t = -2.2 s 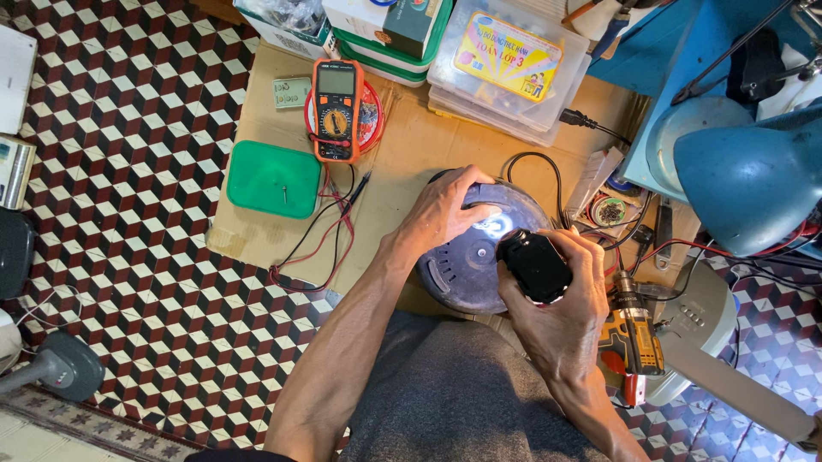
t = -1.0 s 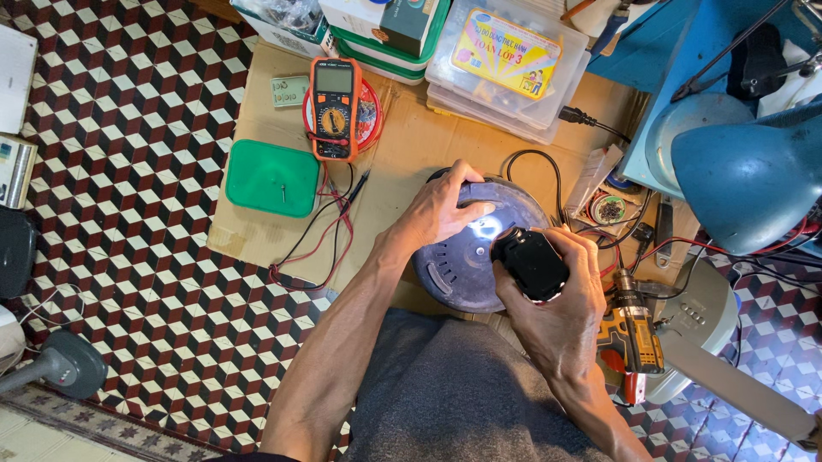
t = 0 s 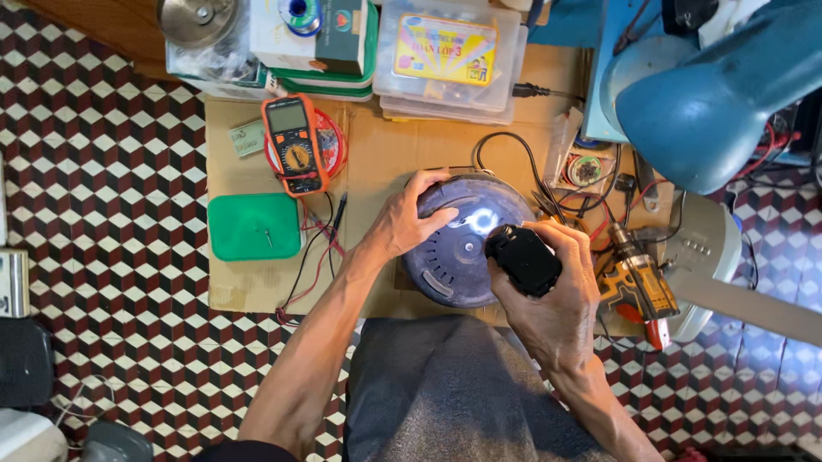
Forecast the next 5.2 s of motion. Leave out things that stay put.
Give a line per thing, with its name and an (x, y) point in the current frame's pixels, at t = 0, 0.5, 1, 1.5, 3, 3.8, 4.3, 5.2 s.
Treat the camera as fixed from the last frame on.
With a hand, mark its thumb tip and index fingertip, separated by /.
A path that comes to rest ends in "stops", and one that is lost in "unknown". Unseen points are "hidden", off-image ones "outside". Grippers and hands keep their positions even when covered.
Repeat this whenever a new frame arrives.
black and orange flashlight: (524, 259) (518, 264) (519, 266) (513, 270) (517, 271) (512, 276) (513, 276) (519, 275)
left hand: (456, 214)/(446, 176) (458, 215)/(453, 176) (455, 219)/(457, 166) (456, 220)/(458, 173) (458, 217)/(465, 173) stops
right hand: (491, 263)/(530, 229) (488, 265)/(529, 235) (490, 266)/(531, 238) (486, 267)/(524, 242) (486, 267)/(534, 243) (481, 272)/(532, 245) (482, 272)/(531, 246) (487, 269)/(538, 246)

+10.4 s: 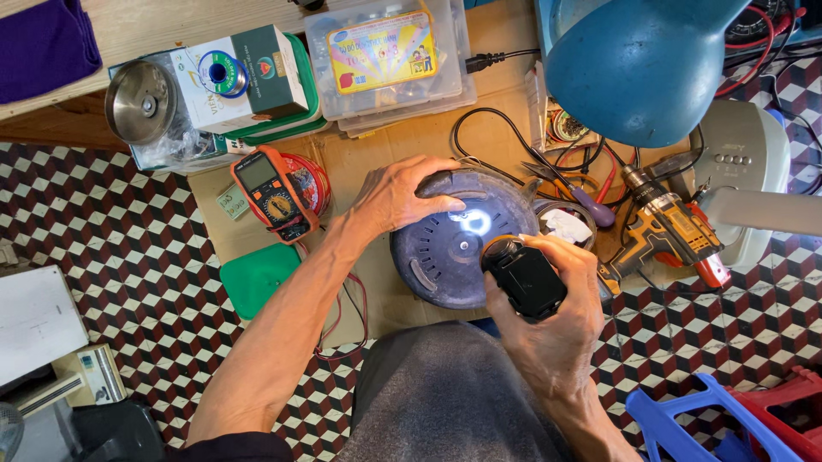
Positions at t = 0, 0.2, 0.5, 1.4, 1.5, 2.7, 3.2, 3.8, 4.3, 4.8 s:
black and orange flashlight: (524, 277) (529, 271) (526, 270) (519, 291) (519, 292) (524, 284) (529, 284) (527, 286) (541, 291) (534, 304)
left hand: (458, 209)/(453, 167) (459, 211)/(453, 171) (460, 213)/(453, 171) (460, 211)/(452, 174) (461, 211)/(452, 174) (457, 210)/(449, 180) (456, 217)/(446, 186) (471, 216)/(451, 178) (468, 215)/(449, 183) (467, 212)/(444, 183)
right hand: (491, 275)/(538, 242) (496, 272)/(543, 237) (493, 271)/(539, 235) (485, 290)/(532, 255) (485, 290)/(531, 256) (490, 284)/(537, 250) (495, 284)/(540, 250) (493, 288)/(534, 252) (506, 299)/(543, 258) (498, 310)/(533, 269)

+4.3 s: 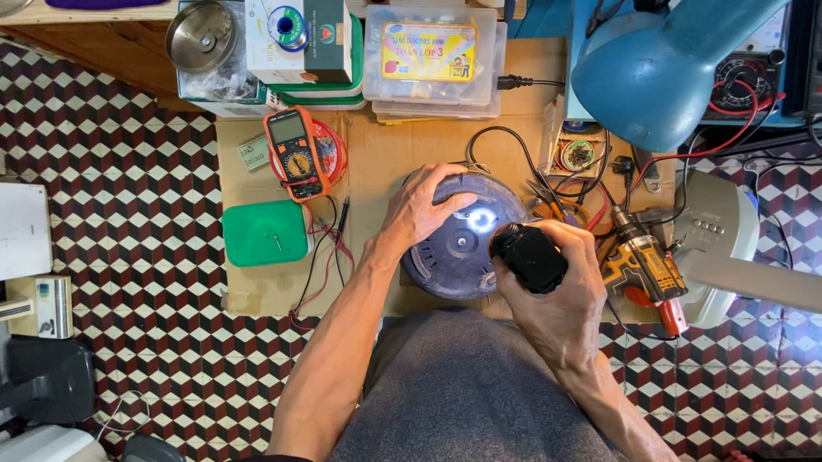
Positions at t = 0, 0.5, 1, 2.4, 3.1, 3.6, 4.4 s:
black and orange flashlight: (528, 257) (520, 262) (520, 254) (518, 252) (518, 242) (514, 239) (514, 247)
left hand: (472, 200)/(461, 171) (471, 198)/(456, 171) (470, 196)/(455, 172) (470, 191)/(453, 162) (460, 188)/(445, 169) (458, 186)/(442, 168) (456, 186)/(448, 164)
right hand: (495, 261)/(535, 227) (487, 265)/(526, 230) (489, 259)/(528, 222) (486, 254)/(527, 216) (485, 248)/(524, 209) stops

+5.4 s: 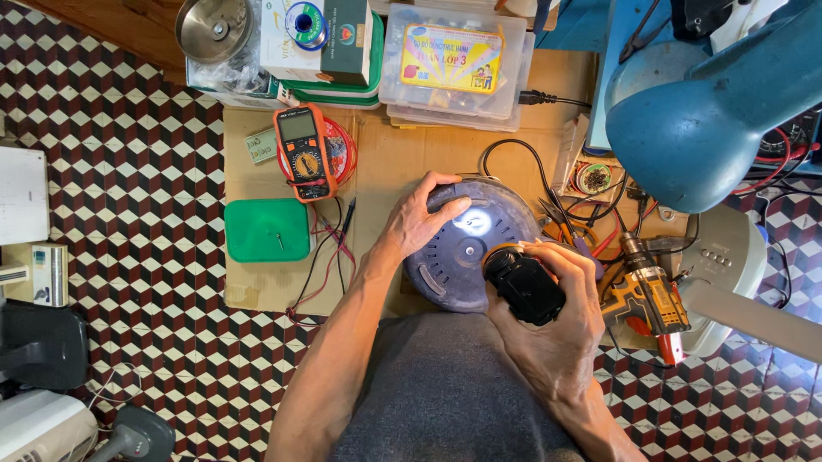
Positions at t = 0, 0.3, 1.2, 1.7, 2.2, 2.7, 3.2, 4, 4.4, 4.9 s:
black and orange flashlight: (523, 284) (520, 276) (518, 265) (523, 276) (513, 277) (509, 272) (509, 270) (523, 277) (544, 288) (376, 321)
left hand: (465, 204)/(454, 181) (465, 204)/(453, 181) (462, 212)/(451, 186) (460, 207)/(448, 184) (459, 206)/(449, 183) (459, 205)/(450, 182) (455, 202)/(443, 182) (456, 210)/(445, 181) (420, 226)/(407, 197) (363, 304)/(377, 272)
right hand: (490, 283)/(533, 248) (489, 278)/(529, 243) (488, 269)/(528, 235) (487, 280)/(528, 245) (477, 280)/(517, 245) (475, 276)/(513, 241) (473, 274)/(511, 239) (490, 282)/(532, 248) (507, 293)/(549, 264) (389, 358)/(386, 305)

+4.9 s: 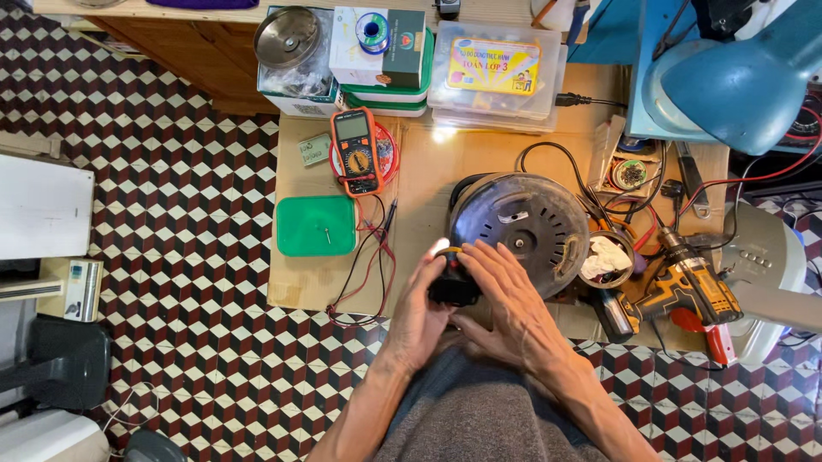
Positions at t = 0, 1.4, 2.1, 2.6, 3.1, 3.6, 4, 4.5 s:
black and orange flashlight: (455, 278) (417, 208) (450, 216) stops
yellow and black cordless drill: (688, 285) (688, 285) (748, 296) (718, 377) (638, 354) (630, 353) (627, 343) (638, 307)
round kettle with black vented base: (519, 239) (519, 239) (519, 239) (519, 239) (519, 239) (519, 239) (519, 239) (546, 231)
left hand: (443, 262)/(449, 240) (425, 223)/(411, 182) (536, 242)/(539, 220) (539, 242)/(537, 228) (537, 240)/(534, 231) (538, 242)/(534, 234) (540, 243)/(535, 236) (544, 245)/(542, 235)
right hand: (467, 315)/(472, 255) (657, 318)/(675, 316) (695, 297)/(709, 301) (664, 365)/(686, 352) (596, 368)/(603, 342) (621, 387)/(603, 343) (597, 368)/(606, 337) (595, 323)/(613, 298)

